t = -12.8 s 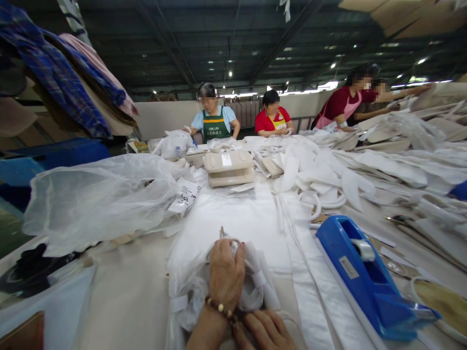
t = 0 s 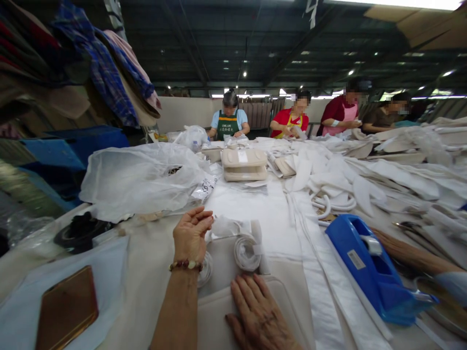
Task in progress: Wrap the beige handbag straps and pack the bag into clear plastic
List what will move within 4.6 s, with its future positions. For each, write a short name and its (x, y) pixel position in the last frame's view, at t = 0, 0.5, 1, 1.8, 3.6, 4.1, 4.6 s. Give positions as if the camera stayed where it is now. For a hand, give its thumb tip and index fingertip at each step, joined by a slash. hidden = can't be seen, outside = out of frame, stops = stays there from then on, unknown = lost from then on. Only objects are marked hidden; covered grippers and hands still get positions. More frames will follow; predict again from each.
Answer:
beige handbag with coiled straps: (232, 299) (231, 299) (231, 305) (227, 326) (235, 323) (239, 323) (241, 323)
translucent white wrapping strip: (223, 228) (224, 257) (226, 291) outside outside outside outside
left hand: (215, 217)/(204, 208) (236, 275)/(228, 264) (218, 326)/(232, 314) outside/(248, 348) outside/(243, 323) outside/(240, 317) outside/(241, 317)
right hand: (228, 314)/(230, 284) (230, 314)/(231, 287) (241, 309)/(232, 285) (256, 319)/(236, 307) unknown

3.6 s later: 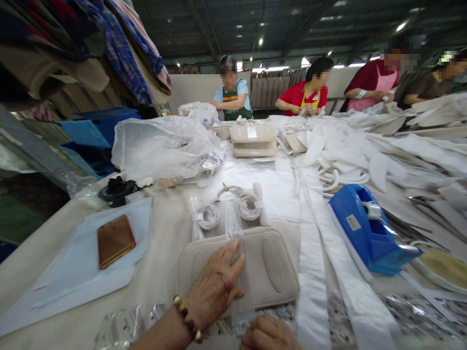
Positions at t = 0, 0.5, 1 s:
translucent white wrapping strip: (241, 277) (243, 290) (240, 289)
left hand: (234, 292)/(244, 257) (240, 302)/(242, 255) (239, 298)/(242, 254)

